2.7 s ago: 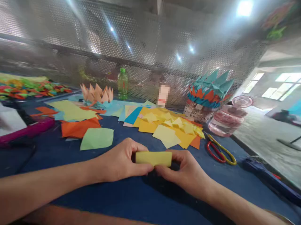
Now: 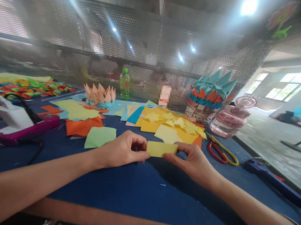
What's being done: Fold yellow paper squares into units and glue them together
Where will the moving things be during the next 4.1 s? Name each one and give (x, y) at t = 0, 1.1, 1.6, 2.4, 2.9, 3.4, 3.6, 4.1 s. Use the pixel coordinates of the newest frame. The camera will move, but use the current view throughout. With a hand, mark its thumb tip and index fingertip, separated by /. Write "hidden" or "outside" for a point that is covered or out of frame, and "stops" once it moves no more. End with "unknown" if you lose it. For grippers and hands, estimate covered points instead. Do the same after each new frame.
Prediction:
pale yellow folded paper square: (161, 149) (162, 148) (162, 148) (162, 149) (160, 154) (154, 160) (154, 156) (154, 156)
left hand: (152, 157)/(143, 161) (152, 155)/(143, 159) (155, 142)/(148, 148) (151, 148)/(149, 147) (151, 157)/(152, 149) (150, 159)/(158, 148) (147, 155)/(155, 144) (143, 163)/(151, 171)
right hand: (165, 154)/(168, 160) (165, 152)/(170, 158) (166, 152)/(168, 157) (165, 153)/(167, 157) (163, 156)/(167, 162) (159, 166)/(154, 172) (163, 160)/(159, 166) (162, 166)/(160, 171)

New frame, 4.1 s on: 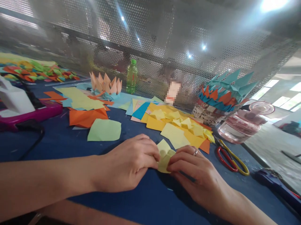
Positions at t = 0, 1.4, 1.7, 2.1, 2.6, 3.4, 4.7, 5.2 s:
left hand: (151, 163)/(159, 174) (144, 167)/(155, 173) (146, 167)/(161, 170) (147, 169)/(158, 173) (145, 171)/(155, 175) (148, 166)/(158, 174) (144, 174)/(158, 182) (142, 181)/(157, 188)
right hand: (172, 169)/(169, 175) (165, 159)/(171, 166) (166, 160)/(171, 166) (166, 162)/(166, 150) (161, 165)/(164, 149) (186, 156)/(175, 149) (169, 174)/(172, 174) (166, 166)/(173, 171)

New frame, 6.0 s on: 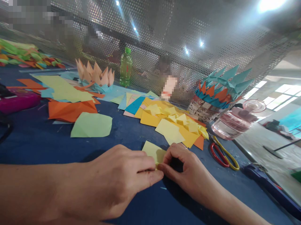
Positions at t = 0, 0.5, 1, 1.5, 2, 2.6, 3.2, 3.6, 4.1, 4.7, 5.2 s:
pale yellow folded paper square: (156, 156) (156, 155) (160, 158) (159, 158) (159, 158) (161, 157) (159, 165) (156, 163) (156, 162) (160, 161) (162, 162)
left hand: (138, 179)/(159, 182) (138, 182)/(155, 183) (137, 184)/(149, 189) (135, 183)/(135, 195) (140, 178)/(155, 190) (144, 177)/(164, 179) (138, 180)/(157, 188) (137, 179)/(158, 187) (140, 183)/(155, 188) (145, 183)/(154, 185) (141, 192)/(148, 197)
right hand: (160, 164)/(168, 168) (160, 165)/(166, 167) (159, 170)/(161, 155) (181, 161)/(165, 146) (175, 151)/(163, 148) (173, 160)/(170, 165) (164, 179)/(166, 176) (157, 167)/(165, 169) (157, 166)/(166, 170) (159, 167)/(163, 161) (157, 174)/(162, 157)

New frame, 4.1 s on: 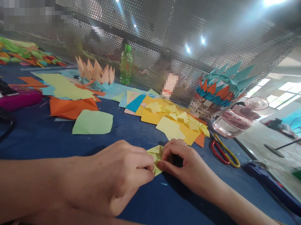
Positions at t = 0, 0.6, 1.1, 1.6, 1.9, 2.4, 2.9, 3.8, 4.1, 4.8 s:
pale yellow folded paper square: (156, 159) (161, 158) (162, 158) (163, 158) (163, 158) (163, 168) (159, 169) (156, 164) (157, 162) (161, 164)
left hand: (141, 178)/(155, 184) (145, 179)/(155, 181) (142, 187)/(149, 192) (140, 181)/(145, 190) (141, 175)/(159, 181) (149, 171)/(154, 178) (137, 164)/(153, 173) (130, 191)/(139, 196) (137, 185)/(152, 188) (135, 190)/(152, 197)
right hand: (158, 162)/(167, 166) (159, 164)/(164, 158) (158, 171)/(162, 154) (182, 157)/(166, 144) (174, 156)/(164, 149) (177, 168)/(170, 174) (167, 180)/(163, 181) (159, 168)/(166, 170) (160, 167)/(167, 170) (164, 168)/(164, 159)

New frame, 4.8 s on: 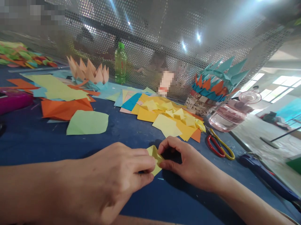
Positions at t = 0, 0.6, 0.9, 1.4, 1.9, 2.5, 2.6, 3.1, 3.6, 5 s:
left hand: (131, 185)/(147, 191) (126, 186)/(137, 193) (123, 186)/(140, 193) (134, 182)/(147, 188) (136, 176)/(151, 178) (136, 168)/(152, 173) (136, 168)/(150, 172) (133, 169)/(148, 173) (136, 167)/(153, 171) (135, 170)/(150, 173)
right hand: (160, 163)/(160, 155) (160, 158)/(151, 160) (156, 166)/(157, 168) (162, 164)/(156, 170) (160, 162)/(157, 166) (161, 160)/(152, 162) (161, 160)/(154, 163) (164, 163)/(159, 170) (164, 163)/(158, 171) (174, 164)/(158, 167)

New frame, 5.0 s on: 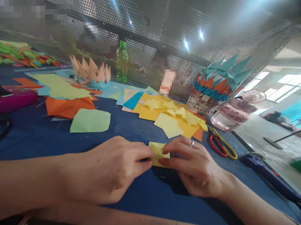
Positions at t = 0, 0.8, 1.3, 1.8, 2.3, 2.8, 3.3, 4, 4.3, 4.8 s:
left hand: (137, 168)/(152, 171) (137, 163)/(161, 160) (140, 162)/(155, 166) (138, 165)/(157, 171) (137, 166)/(160, 166) (138, 170)/(157, 171) (140, 167)/(157, 169) (140, 167)/(158, 170) (140, 163)/(157, 170) (140, 158)/(158, 161)
right hand: (176, 162)/(160, 165) (167, 159)/(164, 162) (168, 158)/(162, 162) (170, 160)/(163, 165) (173, 161)/(163, 170) (178, 164)/(164, 171) (176, 163)/(172, 173) (180, 155)/(160, 153) (176, 152)/(168, 156) (167, 158)/(162, 161)

